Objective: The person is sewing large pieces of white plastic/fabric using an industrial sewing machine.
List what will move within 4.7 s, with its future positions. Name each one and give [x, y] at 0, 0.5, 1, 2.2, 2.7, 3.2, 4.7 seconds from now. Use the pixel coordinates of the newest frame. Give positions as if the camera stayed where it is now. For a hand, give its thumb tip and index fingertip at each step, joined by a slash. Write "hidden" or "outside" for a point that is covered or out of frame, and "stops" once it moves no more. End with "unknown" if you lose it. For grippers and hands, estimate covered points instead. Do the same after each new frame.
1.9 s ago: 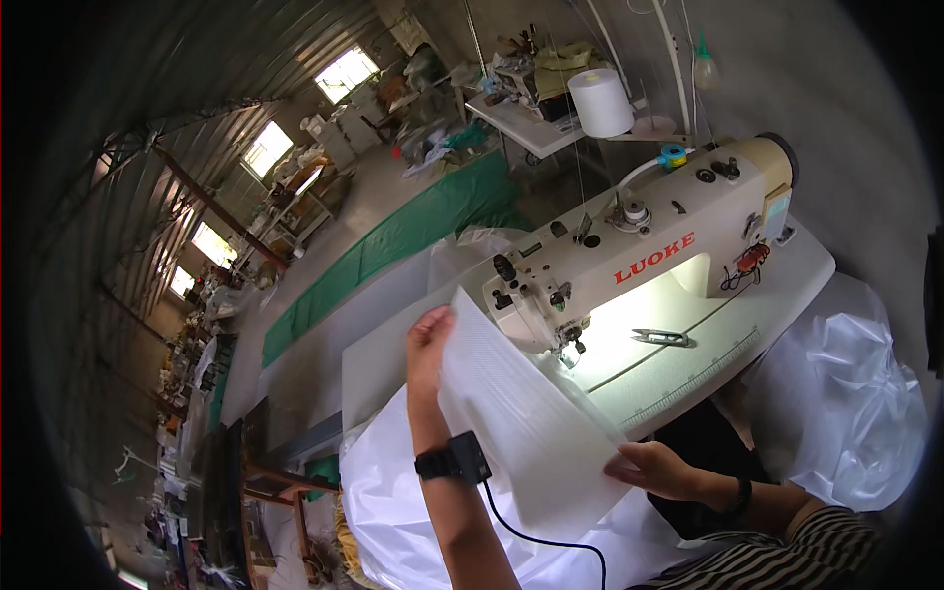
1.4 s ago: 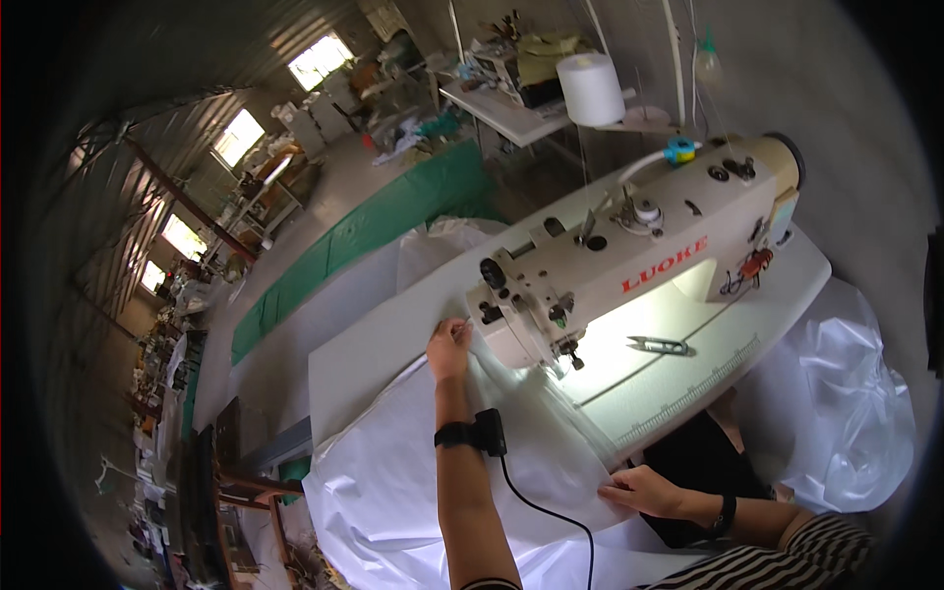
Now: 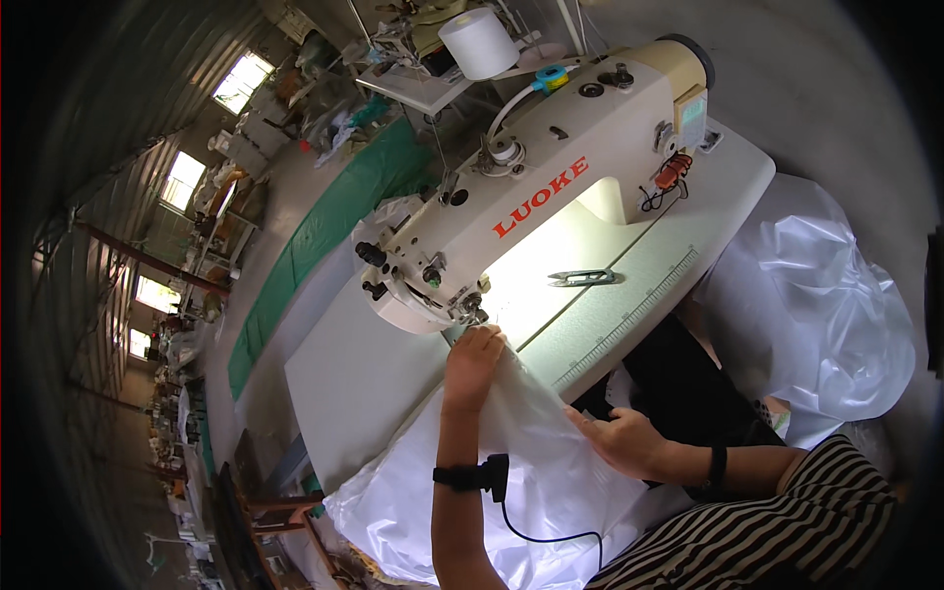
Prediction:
large white translucent plastic sheet: [490, 460] [491, 470] [492, 467] [463, 466] [457, 472] [452, 467] [470, 484]
left hand: [498, 348]/[502, 338] [499, 351]/[500, 342] [490, 363]/[491, 349] [509, 359]/[487, 335] [505, 350]/[488, 326] [512, 361]/[497, 337] [558, 543]/[559, 543]
right hand: [596, 438]/[568, 407] [570, 423]/[570, 411] [568, 424]/[551, 399] [544, 397]/[531, 375] [495, 290]/[511, 291] [497, 293]/[511, 297] [589, 521]/[591, 511]

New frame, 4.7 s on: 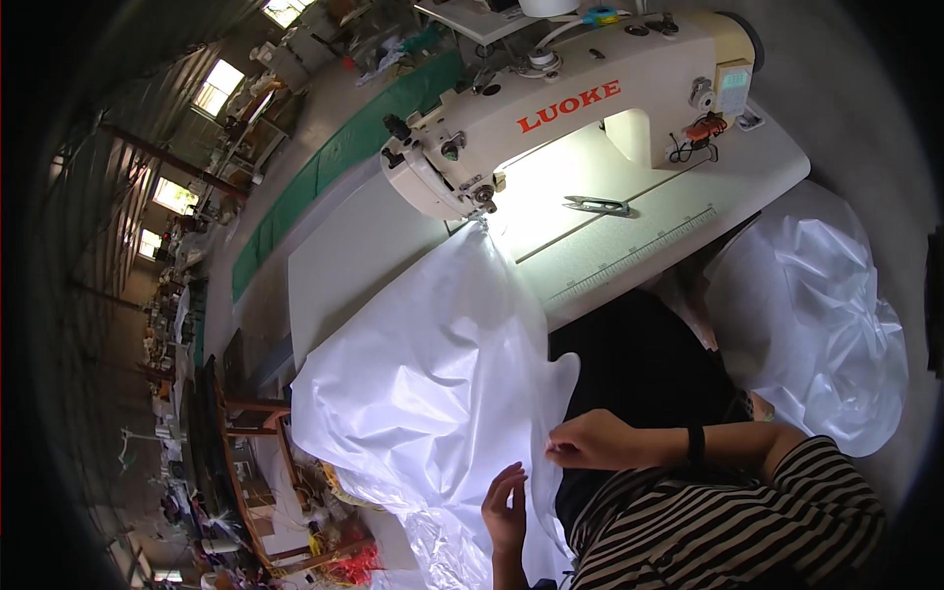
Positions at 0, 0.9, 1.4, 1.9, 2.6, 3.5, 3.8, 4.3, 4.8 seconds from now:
large white translucent plastic sheet: [443, 391] [444, 400] [431, 408] [436, 415] [433, 394] [439, 391] [437, 393] [440, 382] [414, 356]
left hand: [517, 481]/[518, 481] [540, 499]/[541, 491] [488, 502]/[485, 497] [549, 508]/[549, 496] [602, 491]/[605, 479] [511, 317]/[510, 289] [516, 332]/[532, 306] [463, 317]/[446, 289] [462, 323]/[455, 307]
right hand: [553, 460]/[558, 451] [552, 543]/[537, 534] [582, 482]/[584, 482] [582, 544]/[567, 541] [555, 350]/[549, 305] [563, 353]/[548, 321] [565, 347]/[549, 315] [535, 330]/[520, 296] [535, 304]/[538, 283]

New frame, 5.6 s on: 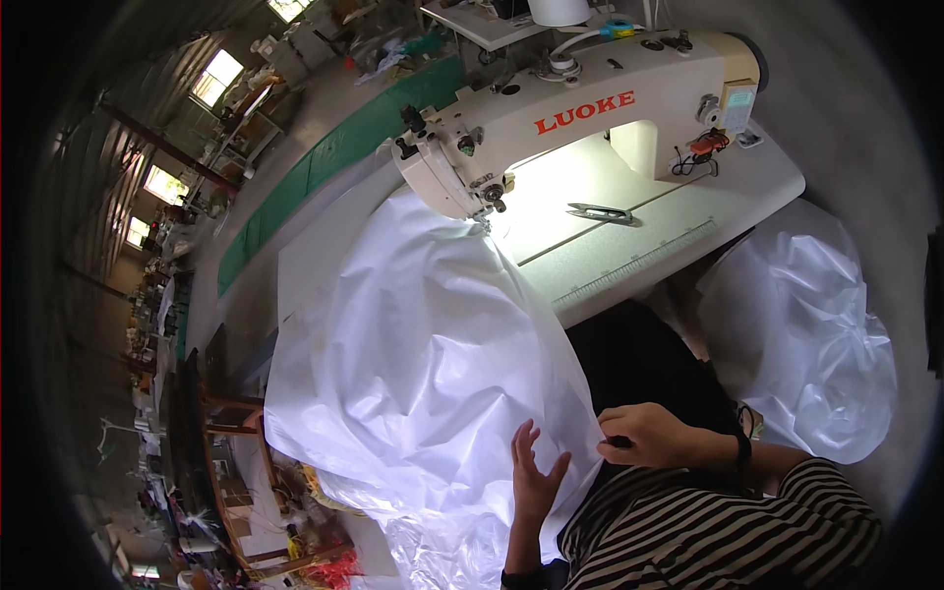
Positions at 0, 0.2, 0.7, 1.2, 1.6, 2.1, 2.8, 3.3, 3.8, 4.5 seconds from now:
large white translucent plastic sheet: [431, 376] [432, 377] [427, 382] [429, 380] [436, 382] [439, 391] [433, 398] [427, 407] [416, 393] [397, 354]
left hand: [569, 452]/[533, 424] [560, 421]/[524, 407] [491, 465]/[490, 461] [532, 497]/[529, 489] [567, 496]/[564, 486] [544, 505]/[541, 500] [535, 510]/[527, 502] [556, 517]/[559, 505] [556, 497]/[553, 492] [543, 423]/[547, 419]
right hand: [600, 451]/[609, 440] [614, 452]/[621, 445] [577, 456]/[558, 448] [582, 496]/[572, 493] [602, 545]/[600, 535] [586, 510]/[599, 494] [596, 529]/[578, 526] [590, 542]/[580, 538] [547, 419]/[524, 411] [534, 338]/[525, 299]

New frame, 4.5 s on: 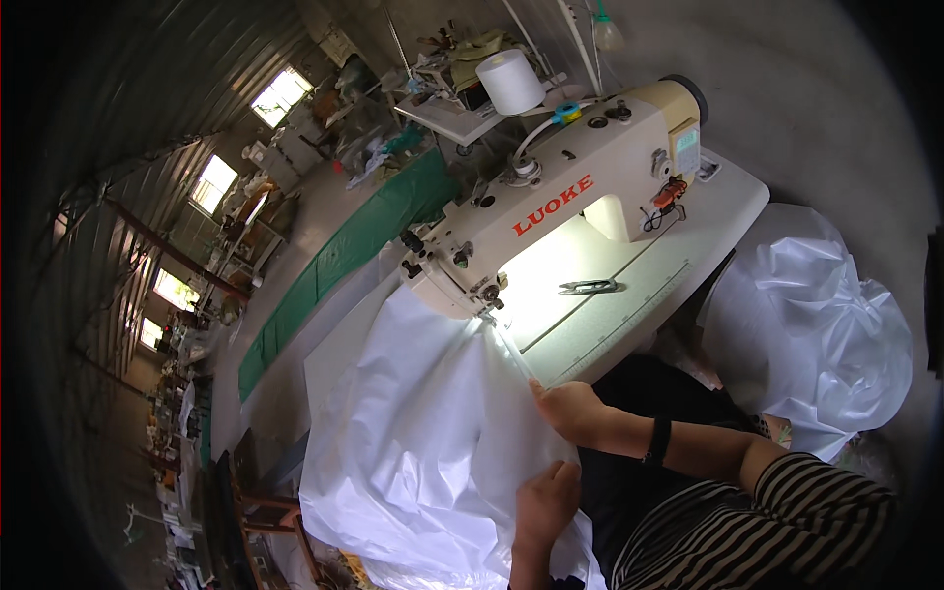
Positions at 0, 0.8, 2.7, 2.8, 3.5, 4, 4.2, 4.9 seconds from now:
large white translucent plastic sheet: [431, 442] [442, 430] [448, 456] [450, 455] [445, 445] stops
left hand: [571, 480]/[573, 476] [538, 458]/[507, 432] [561, 542]/[556, 536] [570, 541]/[567, 534] [629, 523]/[633, 511] [609, 485]/[608, 476] [587, 522]/[596, 516] [484, 527]/[476, 525]
right hand: [551, 409]/[537, 376] [562, 397]/[563, 384] [615, 562]/[612, 553] [619, 566]/[616, 556] [558, 422]/[548, 412] [540, 386]/[528, 361] [575, 415]/[556, 385] [581, 444]/[557, 411]

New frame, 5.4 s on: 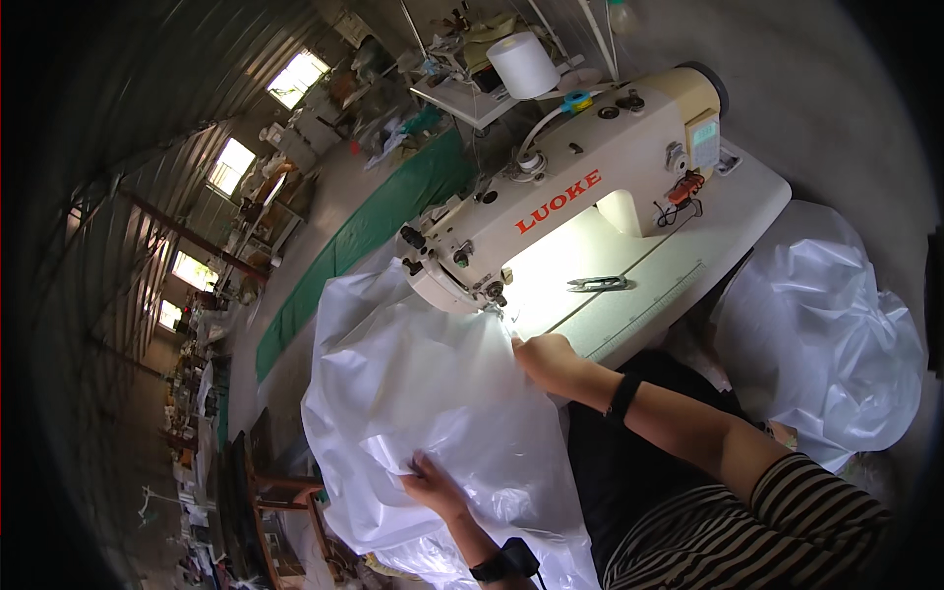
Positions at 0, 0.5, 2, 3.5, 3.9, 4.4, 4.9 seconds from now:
left hand: [419, 457]/[417, 458] [428, 455]/[420, 451] [548, 479]/[530, 469] [606, 517]/[602, 489] [416, 492]/[396, 472] [342, 429]/[311, 404] [423, 533]/[427, 518]
right hand: [525, 365]/[527, 345] [567, 399]/[547, 371] [561, 402]/[546, 378] [613, 476]/[615, 452] [597, 461]/[594, 463] [589, 437]/[596, 440] [587, 439]/[593, 444]

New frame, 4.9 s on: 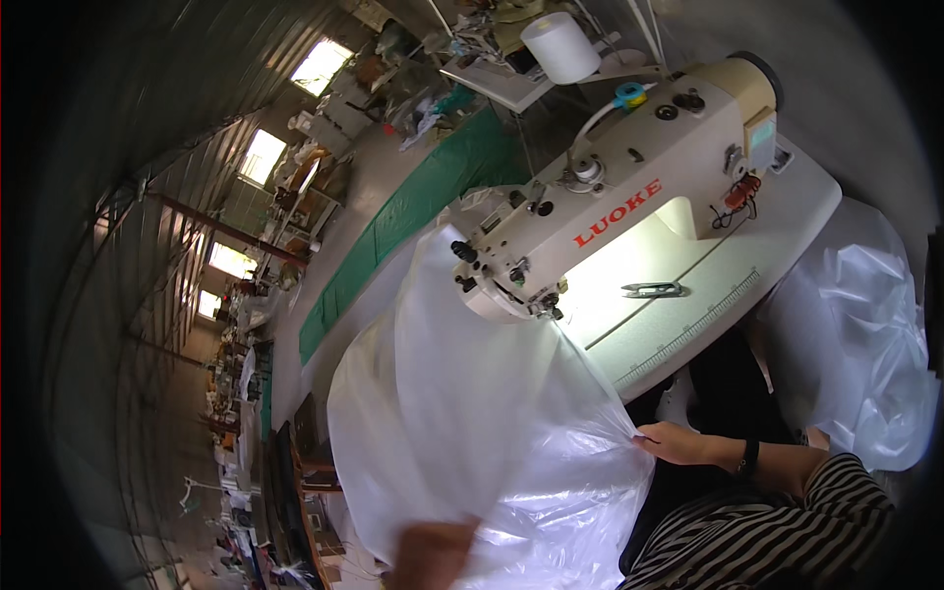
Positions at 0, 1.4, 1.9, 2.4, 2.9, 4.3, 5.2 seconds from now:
large white translucent plastic sheet: [479, 420] [515, 448] [510, 446] [508, 446] [503, 442] [492, 426] [509, 450]
left hand: [475, 539]/[479, 525] [598, 386]/[588, 359] [597, 382]/[584, 356] [576, 360]/[572, 338] [569, 358]/[568, 340] [547, 342]/[550, 328] [600, 519]/[596, 505]
right hand: [633, 441]/[639, 445] [663, 408]/[662, 410] [635, 408]/[626, 386] [597, 353]/[605, 349] [595, 359]/[591, 350] [573, 353]/[567, 337] [622, 504]/[613, 496]

